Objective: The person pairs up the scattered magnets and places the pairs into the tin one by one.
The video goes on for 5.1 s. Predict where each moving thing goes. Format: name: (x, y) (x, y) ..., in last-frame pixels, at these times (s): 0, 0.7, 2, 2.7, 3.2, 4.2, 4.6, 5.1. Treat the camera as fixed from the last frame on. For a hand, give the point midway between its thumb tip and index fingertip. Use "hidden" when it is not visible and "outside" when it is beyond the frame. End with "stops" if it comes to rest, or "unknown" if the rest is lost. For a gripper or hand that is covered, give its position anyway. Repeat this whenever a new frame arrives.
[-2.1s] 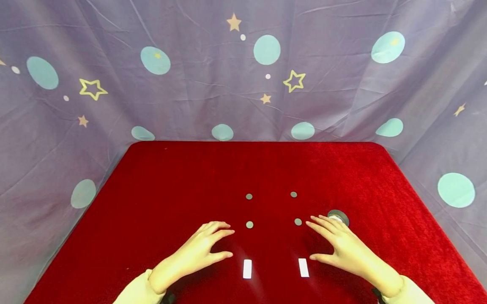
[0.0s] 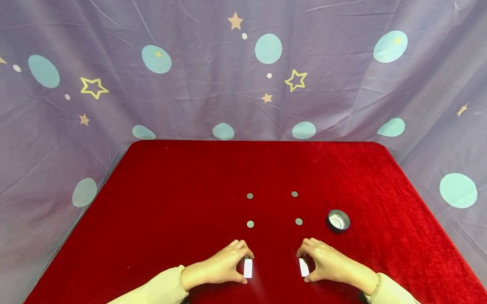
rectangular silver magnet: (248, 269) (247, 270) (256, 270) (263, 269) (266, 269) (271, 271) stops
rectangular silver magnet: (304, 267) (304, 268) (298, 266) (291, 267) (285, 267) (279, 269) stops
left hand: (245, 272) (243, 272) (252, 272) (258, 273) (261, 273) (264, 273) (267, 273) (269, 273)
right hand: (295, 271) (299, 269) (292, 268) (285, 268) (280, 268) (273, 271) (274, 271) (283, 255)

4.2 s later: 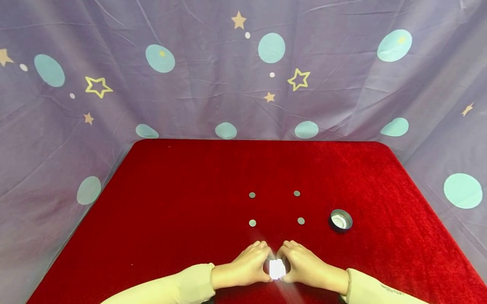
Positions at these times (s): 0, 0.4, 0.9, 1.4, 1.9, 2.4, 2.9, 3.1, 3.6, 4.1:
rectangular silver magnet: (273, 269) (274, 269) (275, 269) (276, 268) (277, 253) (283, 238) (295, 224) (300, 220) (311, 215) (320, 215)
rectangular silver magnet: (281, 268) (281, 268) (283, 270) (284, 270) (285, 253) (292, 238) (303, 223) (306, 219) (318, 213) (327, 213)
left hand: (266, 272) (269, 272) (271, 271) (273, 267) (274, 249) (279, 233) (290, 221) (294, 217) (305, 211) (314, 211)
right hand: (275, 270) (276, 270) (285, 254) (308, 232) (328, 220) (337, 216) stops

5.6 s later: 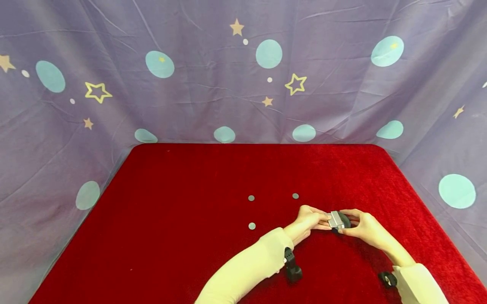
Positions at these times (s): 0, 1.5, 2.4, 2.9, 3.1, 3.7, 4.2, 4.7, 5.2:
left hand: (325, 217) (329, 217) (330, 219) (329, 215) (328, 215) (328, 216) (323, 218) (302, 211) (277, 208)
right hand: (334, 221) (333, 220) (334, 221) (334, 221) (334, 221) (334, 220) (333, 219) (325, 214) (311, 216)

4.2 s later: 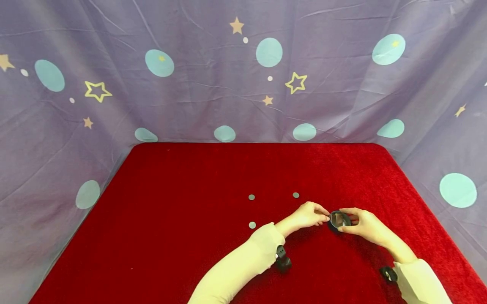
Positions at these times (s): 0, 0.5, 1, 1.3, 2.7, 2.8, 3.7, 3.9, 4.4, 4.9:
round silver magnet: (252, 225) (252, 225) (252, 225) (252, 225) (252, 225) (252, 225) (252, 225) (253, 225) (259, 226) (264, 226)
round silver magnet: (300, 222) (300, 222) (300, 222) (300, 222) (300, 222) (300, 222) (300, 223) (299, 223) (293, 224) (287, 225)
left hand: (324, 218) (302, 211) (277, 207) (266, 209) (248, 226) (248, 226) (248, 227) (249, 227) (254, 229) (260, 229)
right hand: (333, 219) (326, 213) (311, 216) (305, 216) (293, 224) (293, 224) (294, 223) (293, 224) (288, 225) (282, 227)

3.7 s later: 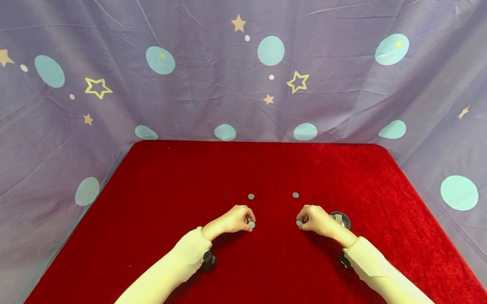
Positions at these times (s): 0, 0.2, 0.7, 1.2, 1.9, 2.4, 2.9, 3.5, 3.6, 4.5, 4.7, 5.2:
round silver magnet: (252, 225) (253, 225) (258, 225) (263, 226) (269, 227) (270, 227) (271, 227) (272, 228) (271, 228) (273, 226) stops
round silver magnet: (299, 223) (298, 223) (292, 224) (286, 225) (280, 227) stops
left hand: (248, 226) (248, 226) (254, 228) (259, 228) (264, 229) (266, 229) (267, 229) (268, 228) (269, 228) (274, 229) stops
right hand: (293, 223) (292, 224) (287, 225) (281, 227) (276, 227) (273, 229) (272, 229) (277, 227) (280, 226) (307, 222) (313, 222) (330, 222)

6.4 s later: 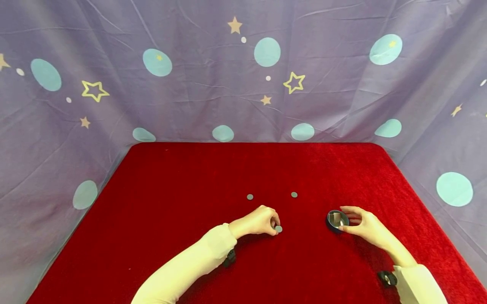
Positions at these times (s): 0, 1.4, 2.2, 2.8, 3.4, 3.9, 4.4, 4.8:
round silver magnet: (279, 229) (302, 221) (324, 220) (331, 219) (336, 219) (336, 217) (338, 216) (339, 223)
left hand: (272, 230) (296, 222) (317, 222) (325, 221) (330, 221) (331, 219) (334, 219) (329, 216)

